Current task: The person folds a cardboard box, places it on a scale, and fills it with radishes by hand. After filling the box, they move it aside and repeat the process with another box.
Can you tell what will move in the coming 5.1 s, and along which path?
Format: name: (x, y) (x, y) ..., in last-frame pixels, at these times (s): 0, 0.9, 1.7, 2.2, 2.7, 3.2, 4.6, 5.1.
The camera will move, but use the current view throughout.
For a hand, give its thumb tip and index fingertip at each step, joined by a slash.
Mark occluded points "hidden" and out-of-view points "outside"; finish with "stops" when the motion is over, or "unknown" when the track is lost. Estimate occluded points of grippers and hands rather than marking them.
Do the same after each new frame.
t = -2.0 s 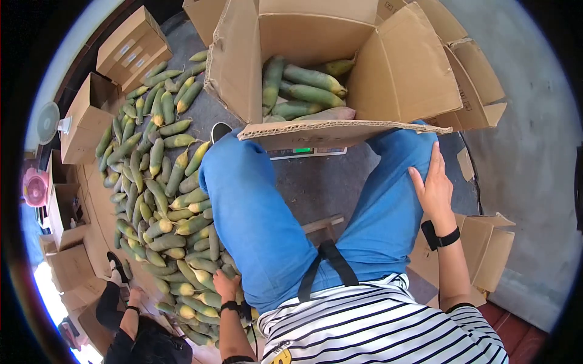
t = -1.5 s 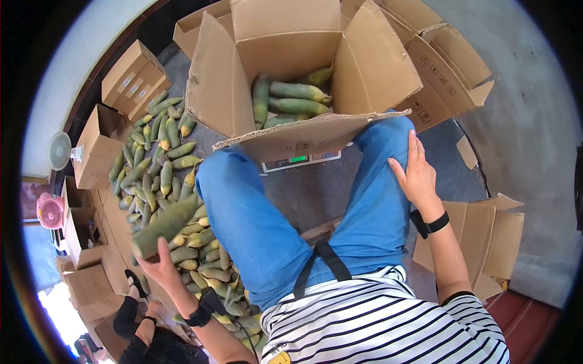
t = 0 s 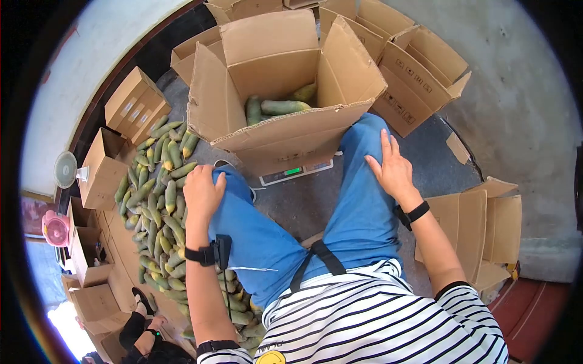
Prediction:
open cardboard box: (282, 100) (282, 100) (282, 100) (282, 100) (282, 100) (282, 100) (360, 105) (460, 259)
open cardboard box: (469, 237) (469, 237) (480, 177) (463, 130) (460, 135) (478, 122) stops
left hand: (220, 174)/(210, 167) (214, 169)/(206, 168) (203, 188)/(197, 184) (211, 181)/(205, 176) (209, 183)/(204, 177) (202, 178)/(197, 172) (289, 115)/(285, 112) (440, 254)/(437, 255)
right hand: (368, 158)/(387, 131) (480, 224)/(501, 219) (512, 174)/(516, 178) (471, 145)/(472, 138) (444, 169)/(445, 155) (439, 130)/(440, 122) (430, 153)/(423, 157) (473, 312)/(471, 315)

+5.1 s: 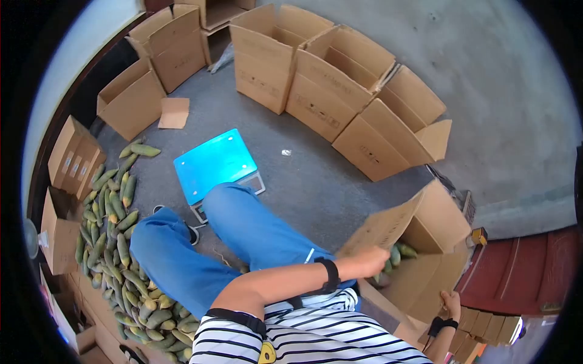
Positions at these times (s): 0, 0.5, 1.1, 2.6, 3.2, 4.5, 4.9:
open cardboard box: (410, 259) (438, 257) (438, 257) hidden hidden hidden hidden
open cardboard box: (392, 127) (392, 127) (373, 182) (168, 128) (171, 144) (179, 134) (174, 114)
left hand: (386, 261)/(383, 262) (293, 226)/(282, 223) (325, 183)/(307, 174) (150, 238)/(137, 236) (147, 242)/(136, 240) (104, 173)/(107, 179) (72, 159)/(78, 160)
right hand: (444, 295)/(443, 298) (415, 147)/(425, 133) (371, 254)/(371, 248) (201, 148)/(200, 139) (203, 172)/(201, 161) (262, 73)/(263, 81) (281, 41)/(277, 51)

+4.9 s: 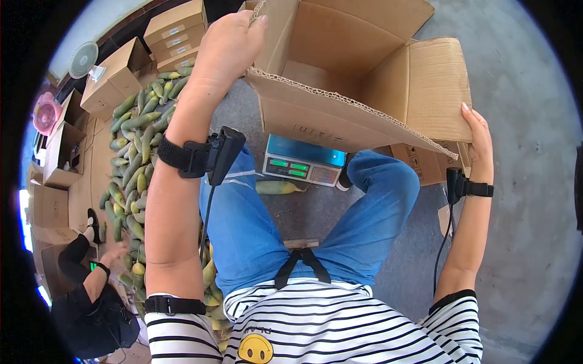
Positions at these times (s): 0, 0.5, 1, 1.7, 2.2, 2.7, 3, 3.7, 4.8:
open cardboard box: (351, 77) (337, 86) (331, 94) (331, 94) (331, 94) (331, 94) (331, 94) (331, 94) (335, 102)
green radish: (278, 187) (278, 187) (278, 187) (278, 187) (266, 196) (348, 179) (336, 82) hidden hidden
left hand: (263, 19)/(255, 27) (261, 57)/(252, 65) (236, 143)/(223, 130) (220, 157)/(213, 141) (224, 150)/(216, 139) (230, 151)/(221, 141) (236, 153)/(226, 143) (237, 151)/(225, 145) (204, 203)/(198, 197)
right hand: (463, 104)/(453, 105) (429, 109)/(422, 112) (434, 154)/(431, 149) (277, 204)/(276, 187) (269, 205)/(281, 201) (406, 200)/(386, 167) (347, 92)/(358, 86) (316, 113)/(312, 111) (339, 152)/(338, 144)

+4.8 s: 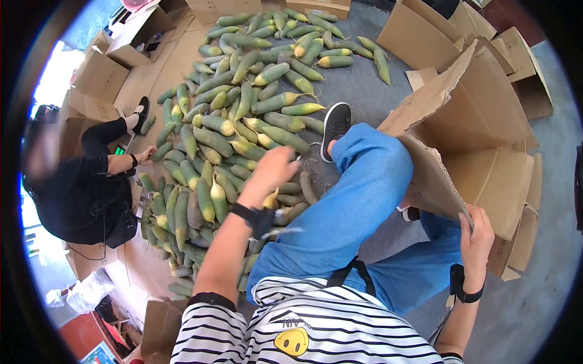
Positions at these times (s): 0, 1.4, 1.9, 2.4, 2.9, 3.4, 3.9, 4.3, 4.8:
green radish: (271, 196) (407, 147) stops
green radish: hidden hidden hidden hidden (212, 232) (234, 210) (443, 73) (486, 206) hidden
left hand: (298, 169)/(292, 158) (433, 166)/(430, 142) (400, 227)/(409, 200) (394, 227)/(404, 199) (229, 229)/(222, 211) (233, 222)/(224, 206) (455, 120)/(432, 65) (415, 178)/(426, 155) (399, 193)/(417, 177)
right hand: (464, 214)/(467, 207) (466, 219)/(470, 211) (466, 209)/(471, 207) (465, 208)/(471, 207) (465, 206)/(471, 206) (465, 206)/(472, 206) (461, 214)/(469, 212) (466, 214)/(467, 215) (471, 312)/(482, 312)

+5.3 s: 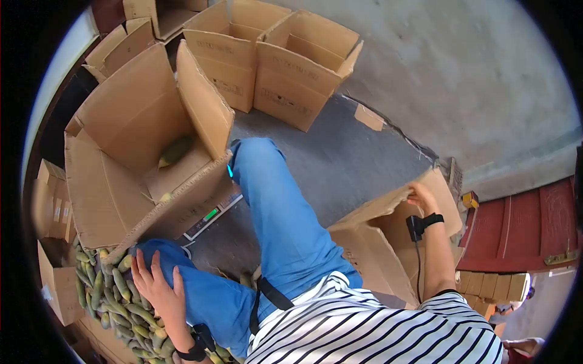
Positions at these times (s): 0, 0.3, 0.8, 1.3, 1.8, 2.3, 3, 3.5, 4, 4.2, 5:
open cardboard box: (396, 241) (389, 207) (359, 107) (354, 122) (369, 107) stops
green radish: (232, 355) (232, 355) (232, 355) (232, 355) (235, 346) (91, 301) (137, 210) stops
green radish: (228, 334) (228, 334) (228, 334) (228, 334) (228, 334) (228, 334) (228, 334) (226, 326) (160, 352) (102, 348) (120, 270)
left hand: (169, 270)/(153, 254) (166, 277)/(148, 261) (164, 286)/(145, 272) (198, 345)/(190, 347) (248, 350)/(235, 354) (118, 328)/(89, 333) (199, 340)/(188, 342) (242, 326)/(232, 335) (168, 347)/(156, 350) (104, 337)/(89, 335) outside
right hand: (410, 181)/(408, 186) (432, 145)/(431, 145) (342, 77)/(350, 66) (346, 82)/(342, 72) (172, 192)/(159, 174) (186, 205)/(178, 197) (195, 201)/(190, 190) (190, 199)/(189, 186) (184, 205)/(181, 198) (185, 208)/(181, 200) (194, 203)/(190, 194)

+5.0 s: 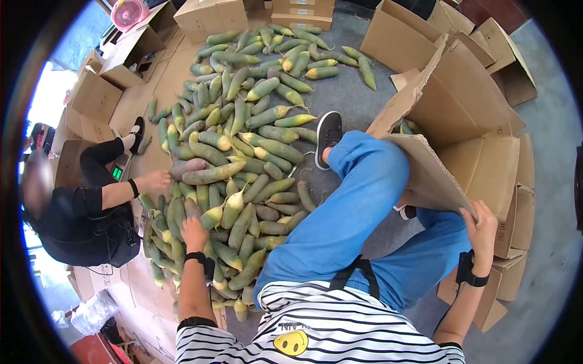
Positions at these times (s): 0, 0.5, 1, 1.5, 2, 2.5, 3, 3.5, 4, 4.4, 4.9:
open cardboard box: (446, 141) (459, 139) (460, 145) (446, 134) (451, 132) (459, 136) (456, 139) (438, 145) (446, 139) (462, 133) (443, 140)
green radish: (400, 135) (427, 153) (427, 153) (427, 153) (427, 153) (427, 153) hidden hidden hidden hidden hidden
green radish: (209, 220) (216, 216) (427, 113) (429, 144) (429, 144) (429, 144) (429, 144) hidden hidden hidden hidden
green radish: (232, 209) (232, 209) (236, 208) (239, 207) (238, 207) (266, 142) (426, 155) hidden hidden hidden hidden
green radish: hidden hidden hidden hidden hidden hidden hidden (230, 257) (220, 238) (443, 161) hidden
left hand: (204, 229)/(197, 217) (224, 226)/(218, 224) (421, 130)/(402, 78) (250, 223)/(242, 209) (242, 220)/(229, 208) (304, 166)/(266, 132) (309, 166)/(305, 142) (245, 262)/(234, 252) (230, 248)/(215, 241) (421, 162)/(420, 102) (258, 253)/(246, 242)

